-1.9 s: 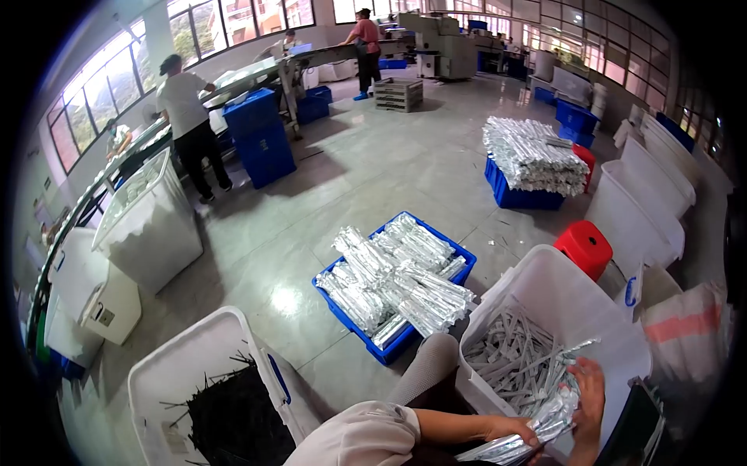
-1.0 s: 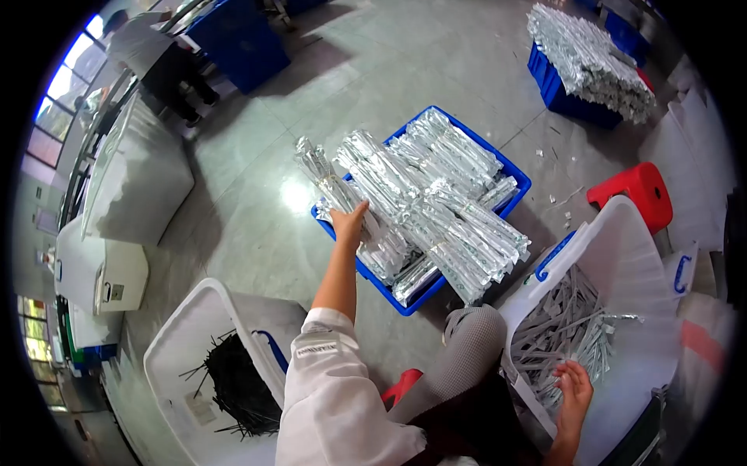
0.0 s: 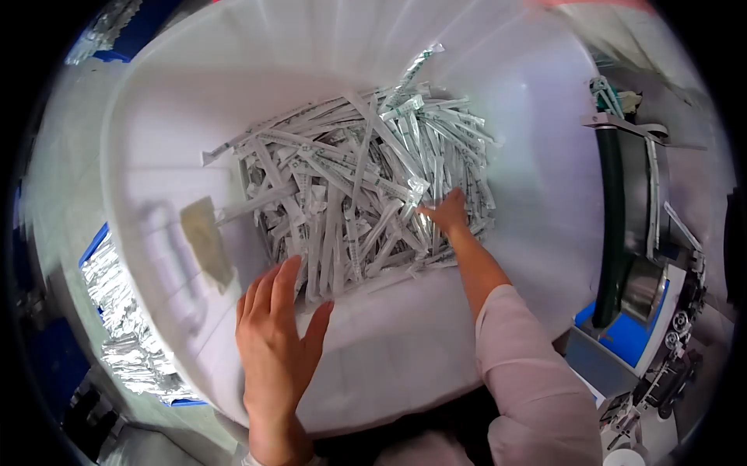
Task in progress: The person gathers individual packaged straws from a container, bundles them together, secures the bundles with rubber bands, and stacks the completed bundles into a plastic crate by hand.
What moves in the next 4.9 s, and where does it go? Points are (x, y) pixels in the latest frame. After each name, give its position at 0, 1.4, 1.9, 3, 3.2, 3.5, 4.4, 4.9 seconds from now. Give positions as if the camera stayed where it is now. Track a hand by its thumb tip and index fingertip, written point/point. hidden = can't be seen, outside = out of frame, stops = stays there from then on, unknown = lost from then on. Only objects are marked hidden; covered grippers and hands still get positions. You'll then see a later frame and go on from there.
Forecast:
bundle of wrapped straws: hidden (454, 168) (467, 188) outside outside outside outside outside
left hand: (316, 306)/(293, 262) (331, 330)/(314, 279) (421, 330)/(370, 251) unknown
right hand: (419, 210)/(457, 187) (445, 199)/(464, 181) (484, 272)/(491, 215) outside outside outside outside outside

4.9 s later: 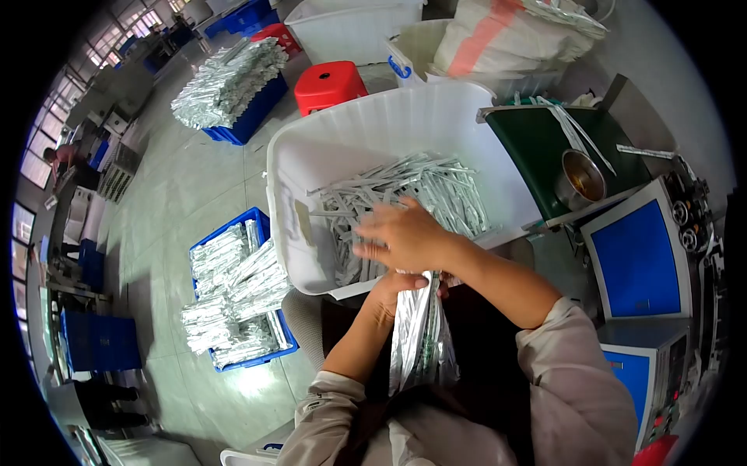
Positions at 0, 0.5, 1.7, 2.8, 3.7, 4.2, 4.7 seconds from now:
bundle of wrapped straws: (420, 317) (404, 299) (443, 296) (375, 317) (396, 325) (308, 278) (212, 243)
left hand: (418, 283)/(440, 262) (412, 295)/(422, 257) (451, 303)/(457, 274) (382, 343)/(405, 294) (418, 330)/(431, 289) (360, 335)/(348, 306) (281, 278)/(263, 272)
right hand: (369, 253)/(381, 242) (435, 373)/(394, 360) (578, 174)/(576, 177) (412, 200)/(410, 203) (378, 302)/(352, 233) (317, 322)/(314, 293) (237, 235)/(220, 230)

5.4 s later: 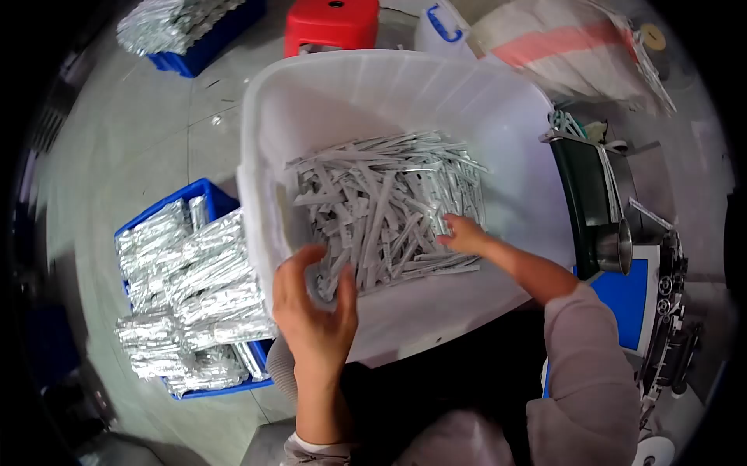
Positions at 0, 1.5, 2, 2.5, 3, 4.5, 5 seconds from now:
bundle of wrapped straws: hidden (437, 209) (447, 209) (466, 235) (502, 320) (506, 403) (464, 379)
left hand: (343, 269)/(323, 251) (397, 261)/(387, 228) (400, 263)/(390, 232) (434, 255)/(363, 196) (548, 402)/(539, 275) (515, 399)/(535, 360) (483, 390)/(479, 356)
right hand: (435, 241)/(439, 221) (429, 225)/(442, 215) (445, 220)/(450, 215) (499, 287)/(487, 264) (502, 383)/(493, 337) (504, 351)/(489, 344) (513, 319)/(506, 301)

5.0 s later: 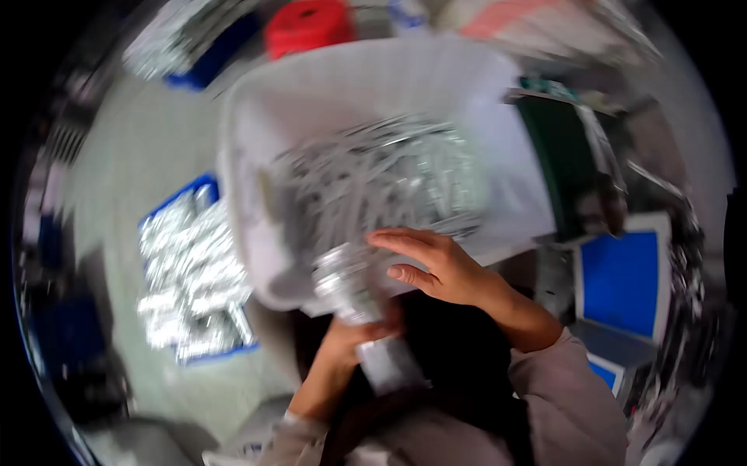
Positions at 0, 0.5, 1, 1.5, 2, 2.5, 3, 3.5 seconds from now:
bundle of wrapped straws: (368, 320) (415, 345) (429, 380) (437, 357) (385, 377) (341, 414) (390, 443) (310, 405)
left hand: (385, 335)/(392, 301) (416, 375)/(423, 323) (441, 401)/(443, 346) (468, 389)/(468, 338) (419, 409)/(413, 364) (339, 434)/(366, 395) (426, 439)/(434, 418) (370, 431)/(363, 399)
right hand: (410, 256)/(396, 235) (605, 193)/(603, 193) (609, 195)/(607, 194) (479, 326)/(477, 316) (424, 353)/(419, 345) (426, 378)/(423, 390) (387, 448)/(337, 417) (307, 445)/(287, 407)

